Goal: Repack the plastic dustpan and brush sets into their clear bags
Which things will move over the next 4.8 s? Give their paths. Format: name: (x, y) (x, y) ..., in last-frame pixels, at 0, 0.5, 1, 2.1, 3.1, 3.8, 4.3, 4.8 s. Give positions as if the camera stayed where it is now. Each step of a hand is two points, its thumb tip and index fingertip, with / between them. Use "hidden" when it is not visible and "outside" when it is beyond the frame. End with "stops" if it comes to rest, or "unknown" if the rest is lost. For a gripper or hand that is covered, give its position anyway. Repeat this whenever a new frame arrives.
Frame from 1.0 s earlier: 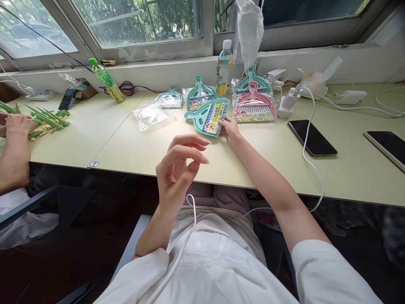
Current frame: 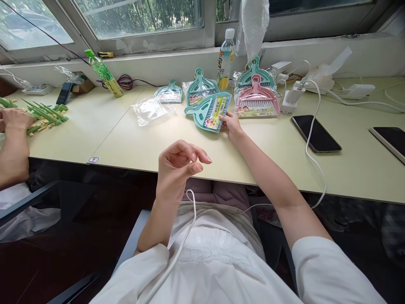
left hand: (209, 169)/(189, 165) (208, 159)/(200, 164) (204, 168)/(194, 169) (215, 180)/(209, 178) (221, 156)/(232, 147) (226, 201)/(224, 201) (200, 183)/(200, 182) (209, 209)/(205, 208)

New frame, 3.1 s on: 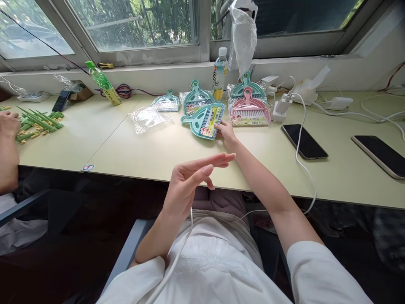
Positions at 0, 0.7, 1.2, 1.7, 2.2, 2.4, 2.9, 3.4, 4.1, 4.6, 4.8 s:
teal dustpan and brush set: (206, 122) (204, 121) (205, 122) (208, 121) (208, 120) (207, 121) (206, 121) (203, 122) (203, 113) (206, 118) (199, 117)
clear plastic bag: (149, 119) (149, 119) (149, 119) (149, 119) (149, 119) (149, 119) (149, 119) (153, 120) (158, 120) (167, 120) (170, 112)
left hand: (215, 164)/(226, 155) (223, 208)/(220, 208) (197, 190)/(197, 189) (206, 217)/(201, 216) unknown

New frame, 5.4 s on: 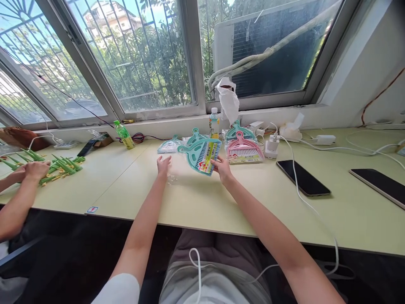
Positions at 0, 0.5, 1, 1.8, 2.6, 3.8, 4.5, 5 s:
clear plastic bag: (172, 167) (173, 173) (173, 171) (168, 173) (173, 172) (164, 142) (167, 175) (166, 163)
left hand: (168, 156)/(160, 155) (168, 158)/(164, 152) (167, 159)/(165, 150) (167, 159)/(165, 154) (186, 167)/(179, 169) (168, 153)/(161, 148) (180, 170)/(175, 171) (177, 158)/(179, 160)
right hand: (210, 160)/(211, 156) (211, 164)/(210, 158) (212, 161)/(212, 156) (208, 163)/(207, 158) (218, 162)/(217, 158) (209, 158)/(211, 155) (213, 163)/(213, 158) (212, 162)/(212, 158)

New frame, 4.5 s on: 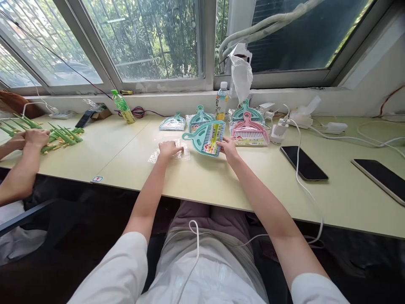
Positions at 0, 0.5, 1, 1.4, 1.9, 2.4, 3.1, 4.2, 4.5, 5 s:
teal dustpan and brush set: (207, 138) (207, 137) (203, 138) (211, 131) (209, 132) (210, 131) (215, 130) (214, 132) (214, 133) (209, 130)
clear plastic bag: (168, 152) (168, 140) (185, 130) (187, 118) (194, 121) (200, 123) (205, 124) (210, 124) (209, 126) (206, 125)
left hand: (182, 148)/(176, 149) (179, 136)/(181, 138) (189, 134)/(191, 136) (171, 125)/(150, 122) (195, 134)/(194, 128) (208, 143)/(207, 138) (210, 142)/(213, 140) (209, 146)/(208, 143) (210, 146)/(209, 144) (203, 142)/(205, 139)
right hand: (216, 143)/(216, 138) (215, 142)/(216, 138) (207, 143)/(210, 139) (217, 138)/(219, 136) (214, 139)/(217, 136) (214, 138)/(217, 136) (217, 139)/(221, 137) (229, 133)/(228, 136) (230, 135)/(228, 137) (215, 141)/(218, 138)

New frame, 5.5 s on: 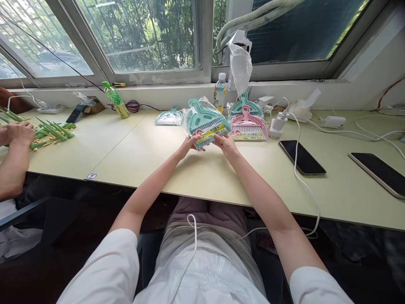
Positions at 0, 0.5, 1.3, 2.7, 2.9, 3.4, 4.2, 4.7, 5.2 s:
teal dustpan and brush set: (208, 126) (211, 125) (205, 128) (212, 125) (214, 123) (213, 125) (211, 126) (198, 126) (201, 131)
clear plastic bag: (204, 121) (208, 122) (205, 124) (211, 123) (213, 121) (212, 123) (210, 125) (198, 126) (201, 131)
left hand: (201, 135)/(206, 135) (201, 133)/(206, 133) (192, 128)/(198, 130) (202, 133)/(206, 130) (205, 135)/(210, 133) (202, 133)/(204, 132) (202, 137)/(203, 133) (187, 136)/(190, 130) (188, 137)/(194, 134)
right hand: (213, 134)/(218, 132) (216, 134)/(221, 131) (212, 134)/(217, 132) (216, 132)/(222, 130) (217, 132)/(222, 130) (216, 133)/(222, 131) (219, 133)/(221, 131) (227, 132)/(223, 126) (216, 134)/(213, 136)

